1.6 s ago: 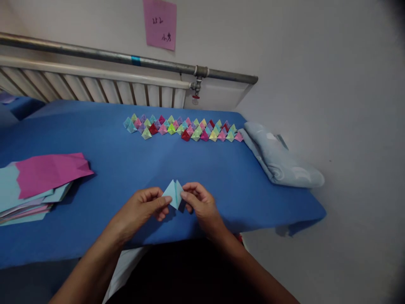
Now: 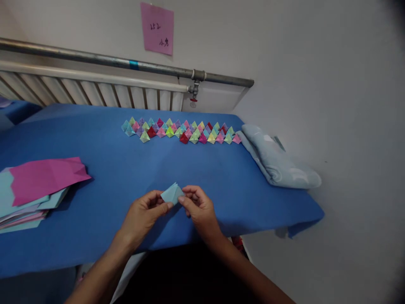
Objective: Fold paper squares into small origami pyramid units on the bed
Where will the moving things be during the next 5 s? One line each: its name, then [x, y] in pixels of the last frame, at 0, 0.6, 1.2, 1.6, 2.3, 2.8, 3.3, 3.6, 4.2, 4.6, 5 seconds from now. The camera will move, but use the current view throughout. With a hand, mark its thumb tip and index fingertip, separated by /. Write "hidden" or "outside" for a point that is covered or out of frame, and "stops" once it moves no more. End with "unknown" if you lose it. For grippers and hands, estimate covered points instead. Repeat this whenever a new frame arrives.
left hand: [175, 203]/[173, 200] [172, 204]/[168, 208] [175, 206]/[167, 213] [174, 204]/[174, 215] [170, 207]/[169, 216] [164, 206]/[163, 216] [165, 209]/[164, 220] [166, 205]/[167, 216] [171, 207]/[168, 219] [172, 209]/[170, 220] [173, 210]/[168, 216]
right hand: [180, 196]/[183, 193] [175, 197]/[175, 195] [178, 190]/[181, 198] [179, 190]/[181, 198] [180, 188]/[178, 196] [177, 201]/[178, 197] [173, 209]/[177, 200] [175, 203]/[180, 199] [179, 202]/[182, 200] [177, 203]/[181, 203] [179, 197]/[182, 201]

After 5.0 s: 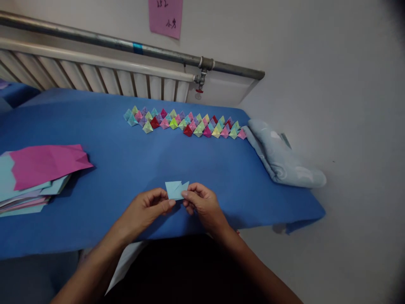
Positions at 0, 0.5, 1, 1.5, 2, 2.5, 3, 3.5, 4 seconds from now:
left hand: [177, 202]/[172, 208] [173, 199]/[167, 207] [173, 199]/[169, 206] [171, 192]/[163, 191] [168, 189]/[166, 194] [168, 190]/[164, 196] [167, 188]/[160, 192] [168, 189]/[156, 188] [172, 189]/[171, 196]
right hand: [183, 190]/[186, 194] [179, 192]/[184, 196] [179, 196]/[184, 197] [178, 193]/[182, 195] [178, 194]/[181, 196] [178, 193]/[182, 195] [176, 191]/[183, 187] [173, 187]/[174, 187] [173, 187]/[174, 193]

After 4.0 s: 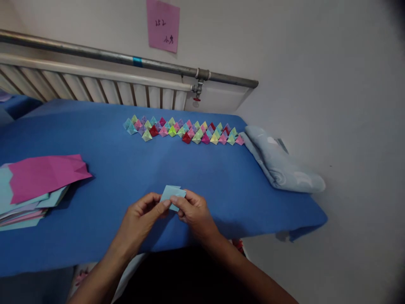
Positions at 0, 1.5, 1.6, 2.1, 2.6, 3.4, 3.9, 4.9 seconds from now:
light blue folded origami paper: [172, 197] [172, 211] [172, 211] [175, 218] [172, 208] [173, 204] [174, 198] [180, 219]
left hand: [171, 199]/[170, 206] [170, 211]/[166, 223] [171, 211]/[165, 224] [174, 214]/[167, 228] [171, 206]/[168, 218] [171, 207]/[167, 214] [171, 202]/[170, 209] [175, 226]/[178, 220]
right hand: [172, 197]/[173, 202] [174, 205]/[179, 214] [172, 207]/[177, 214] [170, 202]/[172, 212] [177, 203]/[179, 213] [178, 195]/[181, 201] [177, 205]/[170, 203] [186, 227]/[183, 222]

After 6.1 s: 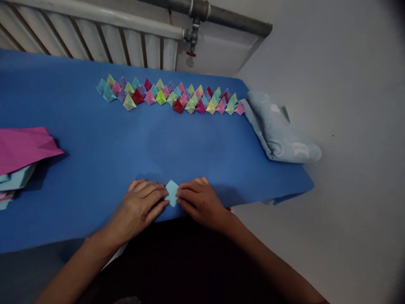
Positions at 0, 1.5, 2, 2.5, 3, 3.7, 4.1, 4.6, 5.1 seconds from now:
left hand: [166, 201]/[169, 195] [166, 196]/[169, 194] [165, 196]/[172, 196] [168, 196]/[171, 197] [166, 195]/[178, 188] [166, 196]/[177, 189] [170, 189]/[174, 189] [170, 185]/[169, 189] [170, 184]/[166, 190]
right hand: [177, 200]/[176, 198] [179, 195]/[176, 194] [181, 195]/[176, 196] [181, 197]/[175, 196] [183, 193]/[179, 194] [181, 191]/[179, 192] [180, 188]/[179, 192] [178, 186]/[180, 191] [177, 186]/[179, 190]

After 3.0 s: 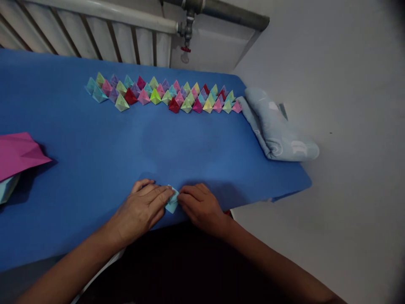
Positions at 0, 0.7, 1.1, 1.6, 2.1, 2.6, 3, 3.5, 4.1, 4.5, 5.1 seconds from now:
light blue folded origami paper: [172, 200] [172, 200] [172, 199] [171, 198] [171, 198] [171, 199] [171, 199] [171, 200] [171, 200] [168, 201] [173, 183]
left hand: [164, 201]/[177, 194] [164, 202]/[175, 195] [168, 195]/[172, 195] [167, 191]/[167, 195] [167, 190]/[163, 196] [167, 191]/[157, 196] [160, 195]/[167, 194] [150, 207]/[168, 199] [163, 194]/[175, 192] [165, 196]/[173, 193] [174, 184]/[161, 185]
right hand: [182, 199]/[177, 200] [180, 197]/[177, 197] [178, 194]/[178, 197] [177, 191]/[179, 196] [175, 191]/[177, 195] [178, 192]/[185, 196] [182, 191]/[185, 192] [182, 191]/[186, 194] [182, 191]/[186, 194] [189, 189]/[191, 191] [174, 194]/[174, 190]

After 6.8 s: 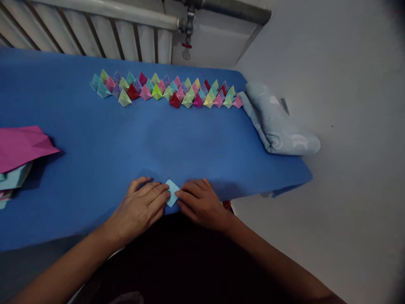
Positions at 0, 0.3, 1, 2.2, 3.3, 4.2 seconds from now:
left hand: [164, 200]/[173, 195] [166, 200]/[174, 193] [168, 192]/[170, 190] [168, 182]/[168, 184] [163, 194]/[176, 192] [155, 201]/[173, 192]
right hand: [180, 200]/[176, 195] [179, 200]/[176, 194] [181, 189]/[179, 193] [180, 186]/[181, 191] [179, 184]/[185, 189] [174, 187]/[171, 191]

